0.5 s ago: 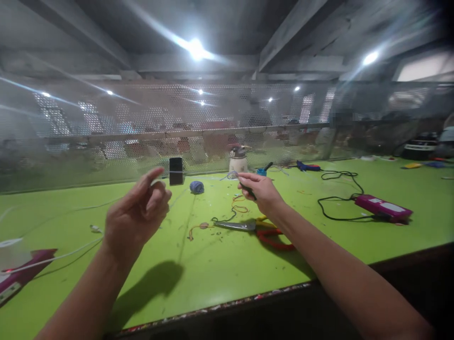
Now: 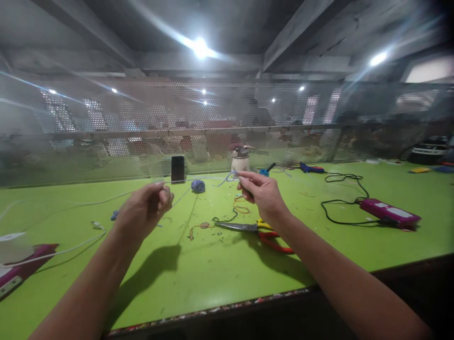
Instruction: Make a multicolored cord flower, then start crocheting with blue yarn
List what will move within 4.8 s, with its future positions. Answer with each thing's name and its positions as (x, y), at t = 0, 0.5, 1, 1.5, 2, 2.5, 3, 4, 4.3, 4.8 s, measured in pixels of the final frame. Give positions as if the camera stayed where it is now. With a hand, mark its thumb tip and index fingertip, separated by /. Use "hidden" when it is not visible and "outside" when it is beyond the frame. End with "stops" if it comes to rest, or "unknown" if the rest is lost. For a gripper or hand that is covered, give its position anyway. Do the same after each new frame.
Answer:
blue yarn strand: (228, 178) (221, 187) (212, 201) (204, 214) (204, 215) (204, 214) (203, 213) (200, 209) stops
crochet hook: (240, 179) (228, 184) (220, 198) (214, 210) (210, 210) (219, 212) (216, 214) (212, 211) (211, 210) (208, 209)
left hand: (167, 184)/(166, 202) (178, 193)/(176, 198) (184, 197)/(181, 176) (189, 197)/(196, 187) (197, 208)/(189, 218) (210, 213)/(210, 202) (212, 214)/(209, 201) (210, 212)/(208, 200) (209, 211)/(207, 199) (212, 211)/(208, 196)
right hand: (240, 178)/(236, 173) (230, 188)/(225, 183) (222, 202)/(215, 196) (216, 212)/(208, 210) (215, 214)/(207, 212) (217, 214)/(209, 212) (215, 217)/(207, 216) (214, 216)/(206, 211) (216, 214)/(207, 211) (210, 214)/(206, 215)

